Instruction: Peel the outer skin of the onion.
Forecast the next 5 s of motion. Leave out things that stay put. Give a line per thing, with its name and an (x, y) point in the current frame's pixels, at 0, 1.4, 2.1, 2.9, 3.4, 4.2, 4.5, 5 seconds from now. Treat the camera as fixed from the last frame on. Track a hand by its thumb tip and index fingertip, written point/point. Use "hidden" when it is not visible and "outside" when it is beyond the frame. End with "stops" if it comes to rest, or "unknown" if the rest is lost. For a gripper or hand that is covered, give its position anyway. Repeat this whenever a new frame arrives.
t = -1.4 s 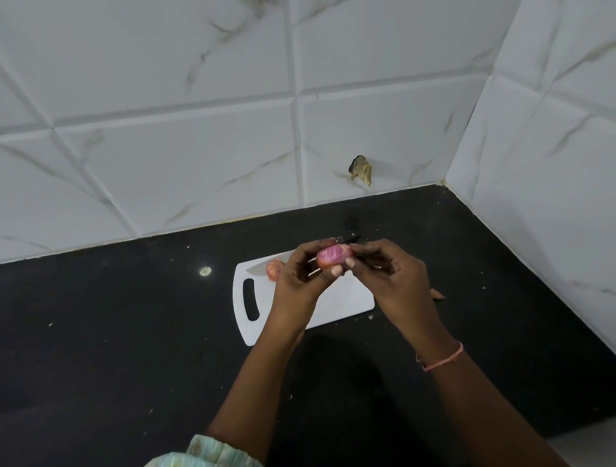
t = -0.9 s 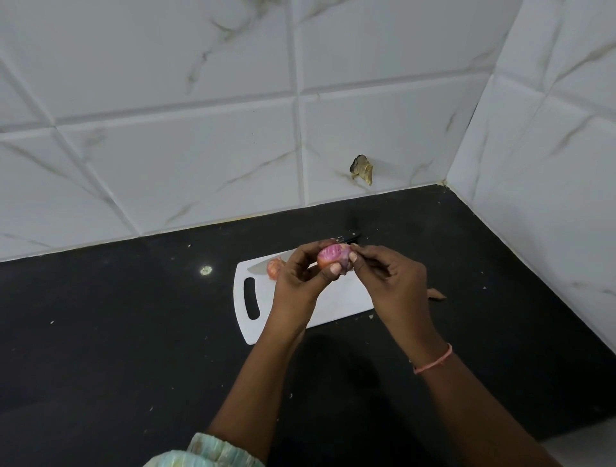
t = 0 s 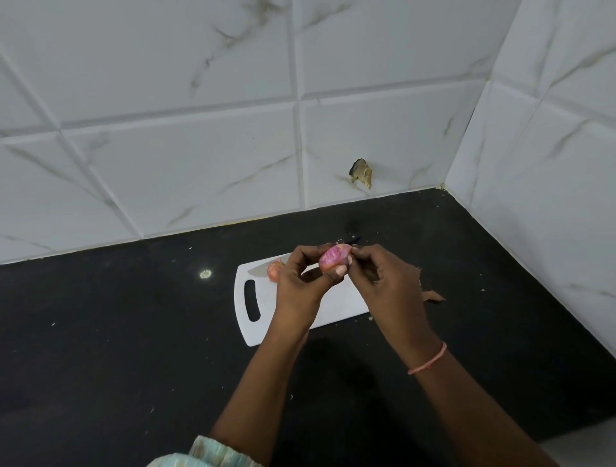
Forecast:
larger red onion: (335, 258) (357, 261) (378, 256) (384, 261) (375, 244) (379, 243) (381, 247) (383, 250)
left hand: (343, 271)/(330, 256) (347, 257)/(345, 255) (369, 249)/(384, 246) (376, 257)/(382, 251) (376, 242)/(370, 232) (369, 243)/(377, 229) (378, 239)/(383, 243) (382, 244)/(386, 236)
right hand: (349, 262)/(352, 252) (380, 249)/(379, 246) (409, 235)/(408, 236) (425, 236)/(424, 236) (390, 242)/(387, 233) (399, 230)/(398, 229) (399, 231)/(398, 228) (410, 227)/(409, 226)

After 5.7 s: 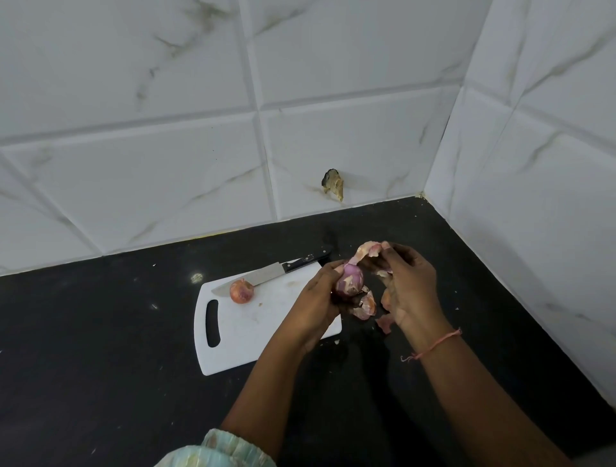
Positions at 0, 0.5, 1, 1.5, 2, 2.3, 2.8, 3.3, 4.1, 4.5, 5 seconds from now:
larger red onion: (348, 280) (349, 283) (338, 284) (333, 286) (332, 279) (332, 277) (332, 275) (329, 274) (325, 271) (325, 272) (332, 274)
left hand: (339, 270)/(355, 268) (346, 271)/(354, 271) (341, 278)/(342, 263) (336, 269)/(340, 267) (325, 274)/(333, 259) (325, 271)/(333, 257) (330, 270)/(336, 259) (327, 268)/(334, 255) (321, 268)/(326, 251) (320, 265)/(326, 252) (332, 265)/(336, 254)
right hand: (384, 247)/(382, 245) (390, 251)/(386, 249) (395, 259)/(398, 256) (367, 286)/(366, 280) (370, 278)/(369, 276) (362, 269)/(357, 260) (347, 271)/(347, 269) (339, 272)/(345, 262) (343, 268)/(342, 262) (339, 268)/(339, 261) (358, 253)/(354, 249)

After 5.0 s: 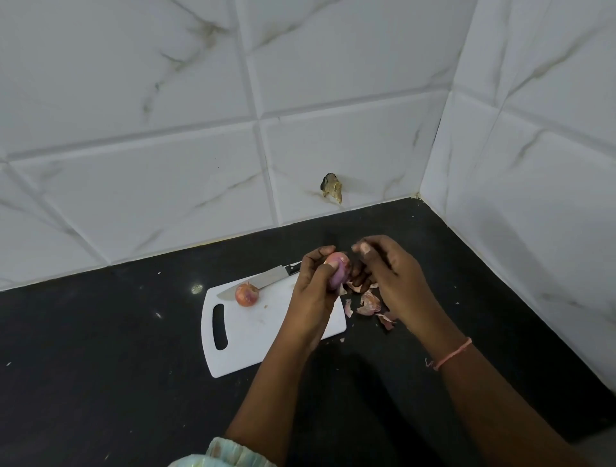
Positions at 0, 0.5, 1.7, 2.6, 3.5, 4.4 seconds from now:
left hand: (336, 262)/(339, 251) (341, 258)/(339, 250) (326, 251)/(349, 261) (331, 259)/(345, 257) (338, 260)/(345, 251) (320, 265)/(340, 261)
right hand: (360, 249)/(356, 246) (354, 260)/(352, 255) (378, 255)/(369, 257) (343, 271)/(347, 256) (355, 262)/(356, 259) (403, 271)/(403, 269)

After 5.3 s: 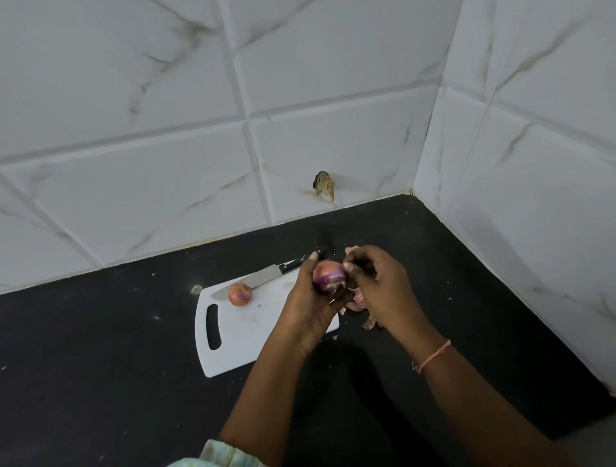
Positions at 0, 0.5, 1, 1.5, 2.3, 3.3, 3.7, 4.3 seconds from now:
larger red onion: (328, 276) (332, 280) (325, 275) (323, 265) (325, 268) (324, 268) (326, 272) (326, 272)
left hand: (318, 256)/(335, 265) (321, 268)/(335, 268) (334, 276)/(325, 257) (339, 267)/(331, 245) (316, 258)/(332, 263) (334, 267)/(332, 263) (325, 271)/(332, 266) (331, 269)/(333, 255)
right hand: (348, 264)/(346, 261) (370, 264)/(366, 261) (379, 295)/(372, 284) (342, 272)/(344, 254) (340, 267)/(341, 262) (340, 265)/(342, 261) (360, 252)/(359, 250) (339, 266)/(339, 259)

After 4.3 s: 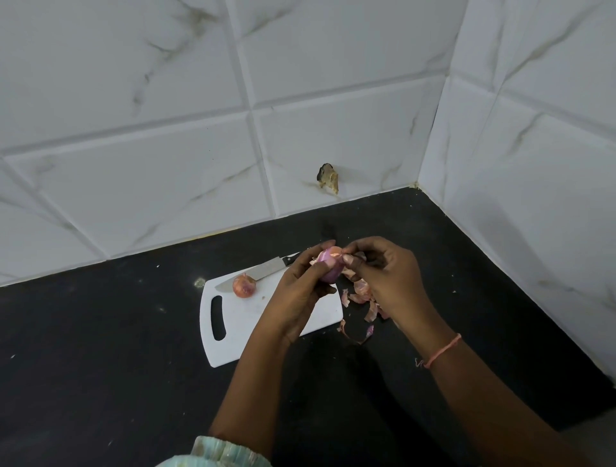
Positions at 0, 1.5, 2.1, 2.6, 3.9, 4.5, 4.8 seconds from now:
larger red onion: (331, 264) (322, 260) (321, 260) (317, 258) (330, 260) (320, 256) (316, 256)
left hand: (336, 260)/(338, 247) (330, 286)/(327, 238) (327, 286)/(320, 239) (329, 281)/(322, 240) (341, 268)/(334, 240) (332, 278)/(322, 240) (337, 273)/(312, 233)
right hand: (344, 257)/(344, 251) (331, 267)/(338, 254) (345, 255)/(347, 250) (333, 264)/(334, 255) (350, 249)/(354, 245) (355, 254)/(351, 245) (327, 267)/(331, 254)

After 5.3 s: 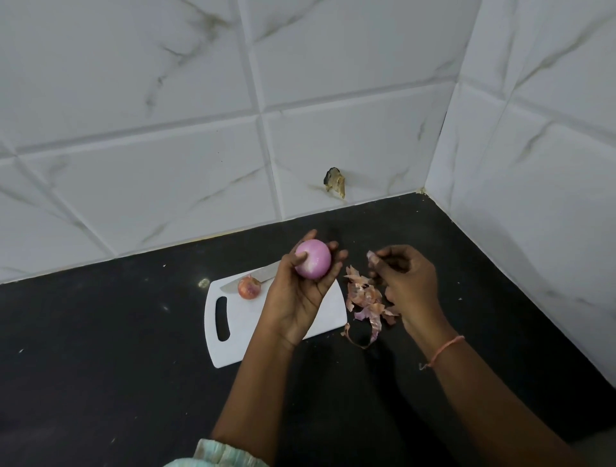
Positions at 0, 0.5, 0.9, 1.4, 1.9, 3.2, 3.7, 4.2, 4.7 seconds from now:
larger red onion: (312, 259) (305, 261) (306, 265) (306, 268) (303, 258) (278, 274) stops
pile of onion peels: (367, 300) (368, 292) (368, 293) (345, 319) stops
left hand: (311, 253)/(322, 234) (298, 242)/(329, 254) (286, 251)/(332, 255) (289, 255)/(315, 248) (296, 248)/(309, 237) (267, 250)/(309, 262) (263, 253)/(302, 276) (262, 255)/(300, 273) (262, 252)/(298, 265)
right hand: (373, 259)/(378, 256) (336, 321)/(339, 287) (379, 309)/(375, 297) (317, 262)/(319, 252) (317, 243)/(317, 237) (295, 275)/(297, 263) (291, 278)/(291, 272) (287, 277)/(289, 272) (300, 265)/(294, 259)

